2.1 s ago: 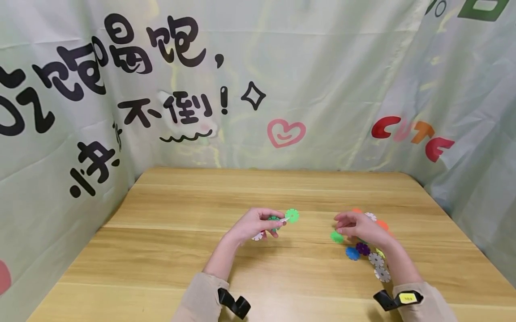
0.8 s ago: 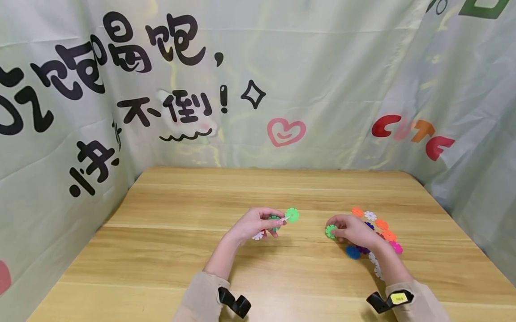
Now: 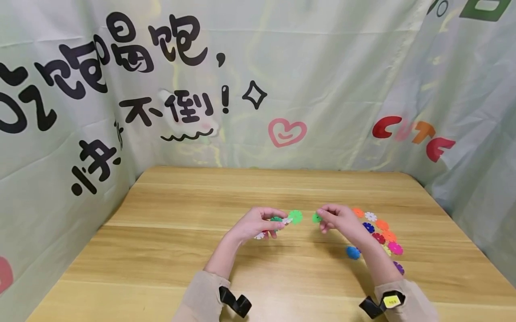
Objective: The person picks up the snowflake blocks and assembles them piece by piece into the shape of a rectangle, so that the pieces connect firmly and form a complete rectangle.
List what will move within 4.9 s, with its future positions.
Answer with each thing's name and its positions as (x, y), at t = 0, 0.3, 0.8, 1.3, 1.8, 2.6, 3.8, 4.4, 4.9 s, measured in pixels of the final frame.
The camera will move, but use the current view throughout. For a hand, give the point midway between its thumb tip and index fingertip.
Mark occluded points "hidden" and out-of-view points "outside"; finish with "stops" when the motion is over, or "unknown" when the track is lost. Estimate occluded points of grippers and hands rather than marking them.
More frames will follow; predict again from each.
multicolored snowflake block chain: (276, 224) (275, 224) (274, 223) (275, 224) (274, 224) (277, 228) (273, 223) (273, 234) (272, 236)
light green snowflake block: (318, 217) (311, 212) (305, 210) (305, 212) (304, 212) (305, 217) (300, 212) (297, 217) (294, 218)
right hand: (320, 215) (316, 208) (310, 208) (308, 211) (308, 213) (312, 217) (307, 210) (301, 215) (300, 215)

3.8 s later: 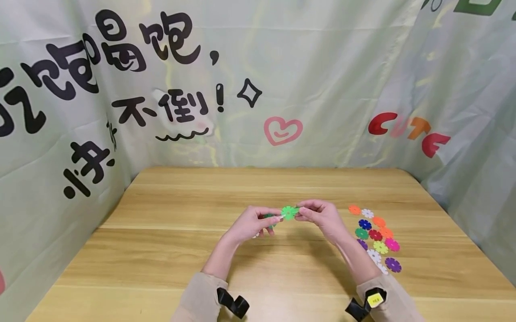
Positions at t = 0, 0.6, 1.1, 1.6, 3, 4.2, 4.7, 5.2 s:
multicolored snowflake block chain: (270, 222) (270, 233) stops
orange snowflake block: (355, 210) (355, 210) (355, 210) (355, 210) (353, 209) (339, 202) (312, 204) (298, 208)
right hand: (303, 209) (298, 214) (297, 214) (307, 205) (361, 208) (342, 199) (315, 202) (300, 206)

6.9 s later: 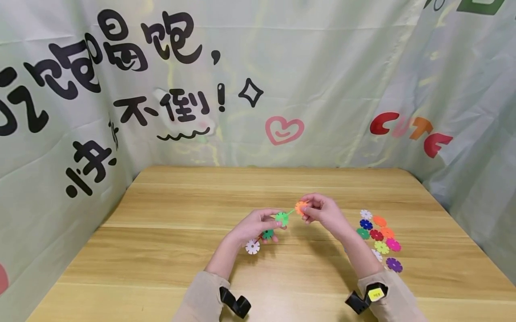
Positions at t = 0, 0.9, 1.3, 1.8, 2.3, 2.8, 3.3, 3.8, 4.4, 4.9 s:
multicolored snowflake block chain: (268, 233) (266, 235) (269, 237) (270, 242) (265, 244) (265, 246) (262, 244) stops
light green snowflake block: (290, 213) (289, 216) (289, 216) (286, 219) (281, 222) (279, 221) (275, 220) stops
orange snowflake block: (302, 207) (297, 212) (296, 210) (292, 212) (284, 213) (282, 211) (278, 210) stops
left hand: (288, 219) (288, 221) (291, 223) (291, 224) (287, 214) (286, 214) (282, 212) stops
right hand: (306, 206) (301, 212) (300, 209) (296, 211) (290, 212) (291, 209) (320, 207) (361, 209) (368, 232) (369, 236)

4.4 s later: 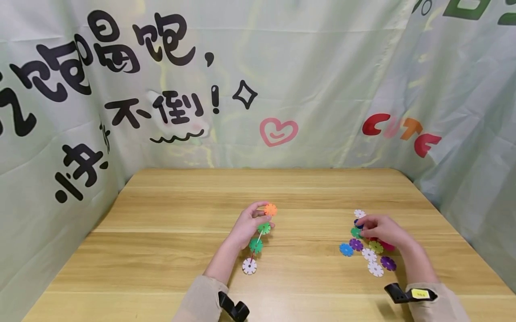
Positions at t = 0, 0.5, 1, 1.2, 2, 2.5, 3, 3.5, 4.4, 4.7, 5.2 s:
dark green snowflake block: (356, 232) (358, 233) (358, 229) (353, 221) (311, 213) (290, 207) (277, 206) (272, 208) stops
right hand: (363, 231) (364, 235) (363, 229) (354, 220) (314, 210) (293, 204) (282, 204) (278, 207) (278, 210) stops

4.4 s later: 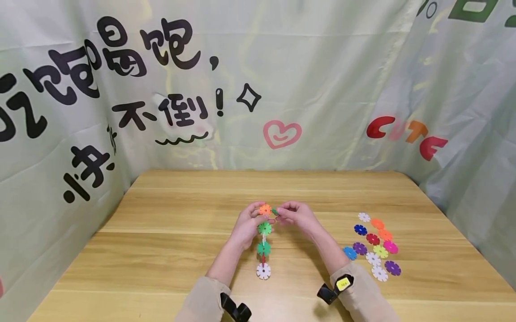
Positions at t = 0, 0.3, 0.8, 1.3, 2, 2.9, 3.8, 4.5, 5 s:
right hand: (281, 212) (281, 212) (282, 214) (281, 213) (278, 214) (293, 211) (360, 214) (366, 230) (367, 230)

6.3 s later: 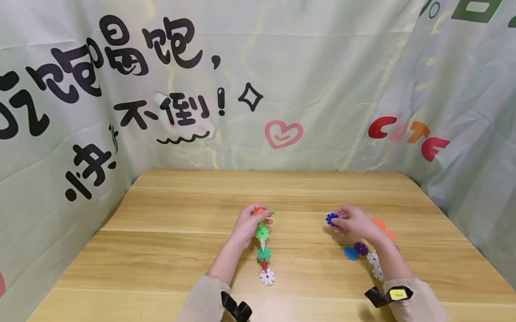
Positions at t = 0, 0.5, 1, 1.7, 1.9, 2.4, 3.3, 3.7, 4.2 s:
dark blue snowflake block: (332, 219) (306, 219) (287, 214) (281, 213) (282, 213) (281, 212) (278, 214) stops
right hand: (338, 220) (311, 218) (292, 216) (286, 214) (286, 214) (286, 213) (283, 214) stops

